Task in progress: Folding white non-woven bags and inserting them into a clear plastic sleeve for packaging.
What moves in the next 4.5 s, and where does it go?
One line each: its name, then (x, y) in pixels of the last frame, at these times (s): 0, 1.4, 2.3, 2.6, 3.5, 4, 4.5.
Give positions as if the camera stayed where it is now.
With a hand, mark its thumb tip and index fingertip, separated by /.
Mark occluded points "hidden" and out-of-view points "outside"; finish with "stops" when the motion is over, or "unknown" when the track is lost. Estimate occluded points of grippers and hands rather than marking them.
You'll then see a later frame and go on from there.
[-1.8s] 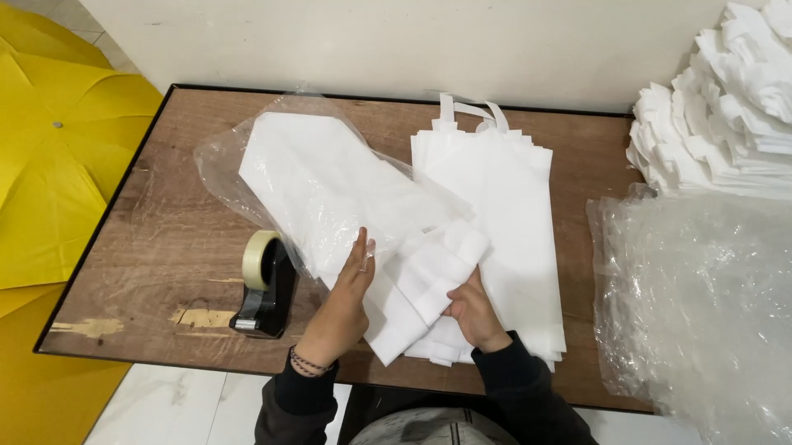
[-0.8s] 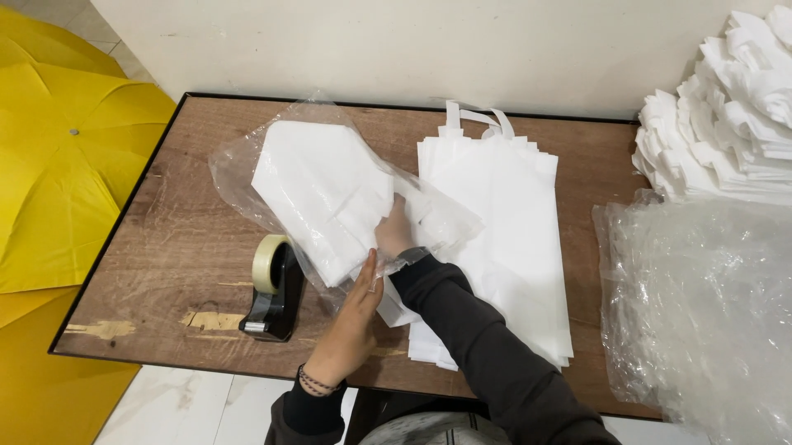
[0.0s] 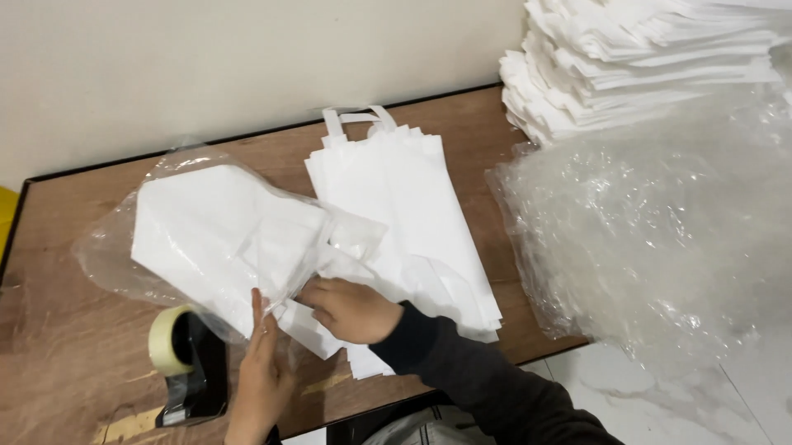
clear plastic sleeve with white bags: (225, 245) (226, 242) (221, 248) (219, 247) (202, 250) (201, 253) (195, 258)
bunch of white non-woven bags: (233, 245) (237, 243) (228, 247) (228, 247) (209, 253) (201, 253) (195, 258)
bunch of white non-woven bags: (402, 235) (434, 229) (428, 234) (485, 242) hidden hidden (421, 322)
left hand: (285, 356)/(273, 299) (277, 359)/(270, 302) (282, 355)/(263, 297) (279, 352)/(269, 299) (305, 343)/(255, 290) (268, 354)/(258, 292) (260, 356)/(245, 298)
right hand: (316, 313)/(288, 296) (558, 260)/(552, 256) (493, 268)/(503, 260) (553, 270)/(581, 274) unknown

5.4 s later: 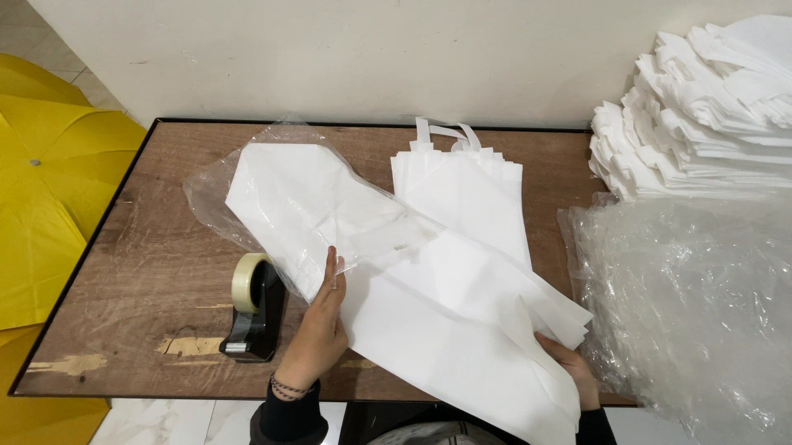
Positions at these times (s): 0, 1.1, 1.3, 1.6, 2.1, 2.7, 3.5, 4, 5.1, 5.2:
clear plastic sleeve with white bags: (309, 210) (303, 210) (307, 210) (307, 212) (308, 220) (314, 215) (325, 207) (335, 207) (332, 210) (329, 210)
bunch of white non-woven bags: (452, 315) (428, 300) (409, 295) (372, 263) (320, 229) (314, 220) (329, 208) (338, 210) (336, 212) (332, 212)
bunch of white non-woven bags: hidden hidden hidden hidden hidden hidden (479, 248) (473, 256) (499, 247) (491, 245)
left hand: (331, 318)/(340, 256) (332, 321)/(340, 259) (340, 323)/(345, 261) (343, 330)/(355, 264) (350, 342)/(365, 274) (353, 334)/(362, 269) (348, 316)/(358, 267) (354, 315)/(364, 275) (351, 318)/(355, 262) (348, 314)/(354, 261)
right hand: (537, 335)/(526, 320) (510, 321)/(497, 317) (493, 317)/(490, 300) (442, 291)/(449, 268) (377, 237)/(396, 217) (377, 242)/(388, 216) (415, 303)/(406, 294) (518, 329)/(542, 316) (552, 293)/(557, 281) (546, 294)/(553, 290)

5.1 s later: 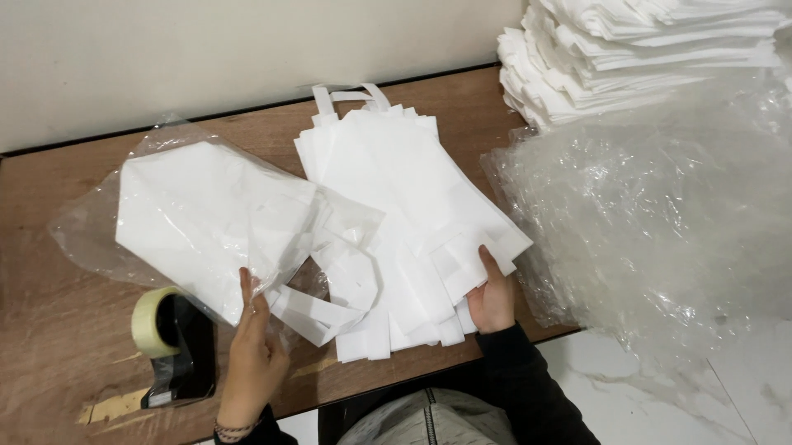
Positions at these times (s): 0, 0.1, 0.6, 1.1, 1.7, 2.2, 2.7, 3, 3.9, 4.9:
clear plastic sleeve with white bags: (213, 227) (206, 230) (181, 239) (174, 242) (165, 252) (169, 254) (171, 252) (178, 254) (186, 255) (189, 253)
bunch of white non-woven bags: (218, 229) (210, 231) (185, 243) (178, 244) hidden hidden hidden hidden hidden hidden
bunch of white non-woven bags: (418, 216) (412, 215) (554, 258) (441, 317) (400, 296) (344, 288) (338, 294) (297, 271) (272, 267) (235, 238)
left hand: (274, 336)/(255, 280) (269, 334)/(249, 282) (259, 335)/(246, 271) (249, 333)/(247, 261) (242, 341)/(246, 274) (254, 357)/(245, 284) (259, 353)/(255, 280) (266, 360)/(267, 280) (264, 362)/(272, 281) (270, 367)/(272, 290)
right hand: (478, 251)/(484, 235) (475, 253)/(483, 245) (630, 284)/(641, 270) (581, 348)/(576, 324) (508, 338)/(502, 322) (444, 292)/(442, 279) (437, 295)/(436, 271) (408, 285)/(418, 262) (360, 289)/(371, 252) (306, 234)/(321, 236)

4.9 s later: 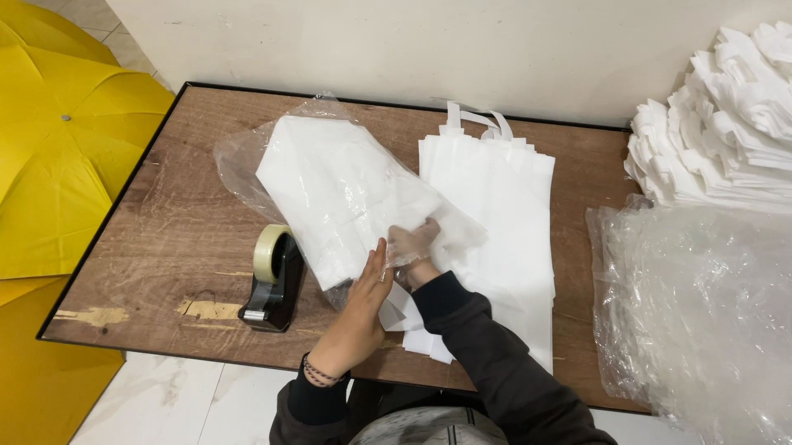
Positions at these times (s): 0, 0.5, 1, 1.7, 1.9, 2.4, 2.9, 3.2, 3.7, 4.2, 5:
clear plastic sleeve with white bags: (344, 200) (341, 197) (334, 185) (317, 177) (321, 174) (328, 173) (327, 171) (331, 174) (330, 175) (322, 177) (316, 177)
bunch of white non-woven bags: (349, 206) (342, 201) (333, 188) (323, 179) (328, 177) (331, 175) (330, 172) (335, 175) (332, 176) (325, 177) (318, 177)
bunch of white non-woven bags: hidden hidden hidden (495, 249) (495, 249) (492, 267) (503, 247) (521, 240) (526, 250) (600, 295) (492, 291)
left hand: (367, 320)/(398, 255) (368, 318)/(393, 259) (362, 307)/(390, 244) (365, 292)/(384, 233) (365, 289)/(383, 225) (365, 288)/(376, 228) (367, 287)/(377, 228) (366, 287)/(377, 230) (365, 287)/(378, 226) (368, 268)/(377, 208) (366, 271)/(373, 201)
right hand: (408, 224)/(418, 230) (398, 230)/(407, 239) (409, 218)/(390, 217) (388, 247)/(382, 238) (496, 280)/(487, 265) (539, 326)/(553, 316) (567, 320)/(574, 298) (600, 304)/(600, 287) (593, 305)/(600, 293) (690, 389)/(697, 360) (575, 342)/(561, 331)

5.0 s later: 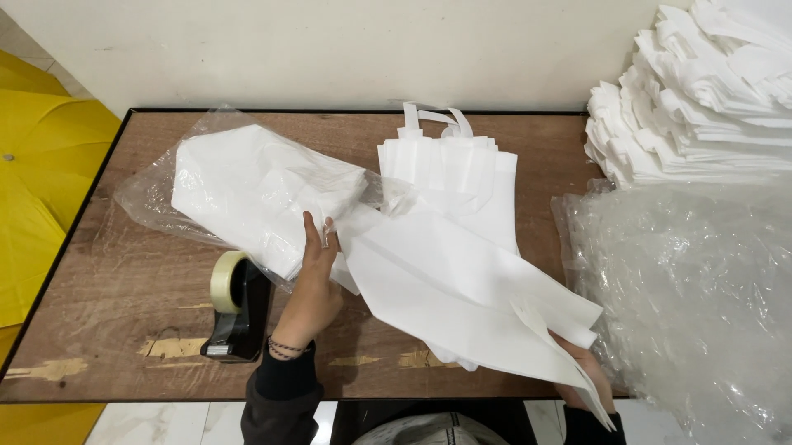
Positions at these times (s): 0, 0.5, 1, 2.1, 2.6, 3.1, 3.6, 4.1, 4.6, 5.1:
bunch of white non-woven bags: (464, 290) (414, 273) (366, 254) (306, 218) (282, 208) (279, 202) stops
bunch of white non-woven bags: hidden hidden hidden (463, 241) (463, 241) (463, 241) (463, 241) (456, 256) (472, 259) (490, 293)
left hand: (329, 287)/(327, 217) (323, 293)/(325, 222) (322, 297)/(328, 229) (336, 310)/(352, 243) (338, 318)/(358, 261) (345, 318)/(352, 249) (341, 303)/(339, 239) (341, 297)/(340, 237) stops
right hand: (549, 333)/(536, 323) (499, 303)/(490, 297) (461, 295)/(452, 293) (381, 246)/(396, 230) (333, 230)/(351, 227) (350, 230)/(334, 225) (369, 257)/(365, 223) (511, 267)/(533, 265) (530, 276)/(539, 277) (533, 330)/(553, 288)

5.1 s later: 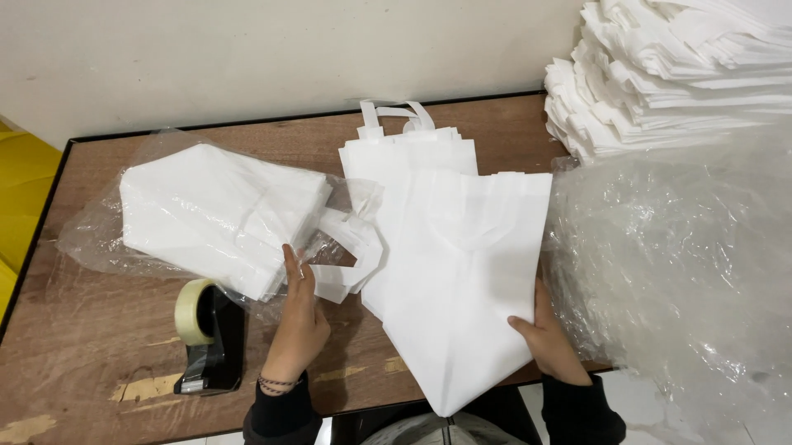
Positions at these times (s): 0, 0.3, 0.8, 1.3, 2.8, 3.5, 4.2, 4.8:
clear plastic sleeve with white bags: (220, 220) (216, 220) (216, 222) (215, 221) (202, 230) (201, 232) (216, 232) (205, 228)
bunch of white non-woven bags: (468, 284) (487, 293) (431, 334) (392, 334) (368, 291) (356, 278) (333, 264) (331, 262)
left hand: (313, 308)/(305, 249) (309, 308)/(297, 245) (306, 304)/(302, 241) (300, 308)/(305, 251) (302, 312)/(308, 250) (305, 310)/(311, 249) (302, 326)/(306, 261) (306, 315)/(309, 254)
right hand: (512, 318)/(527, 272) (542, 326)/(551, 274) (499, 343)/(487, 294) (439, 319)/(420, 277) (387, 245)/(371, 227) (364, 223)/(346, 212) (365, 195)/(370, 188) (417, 211)/(430, 206)

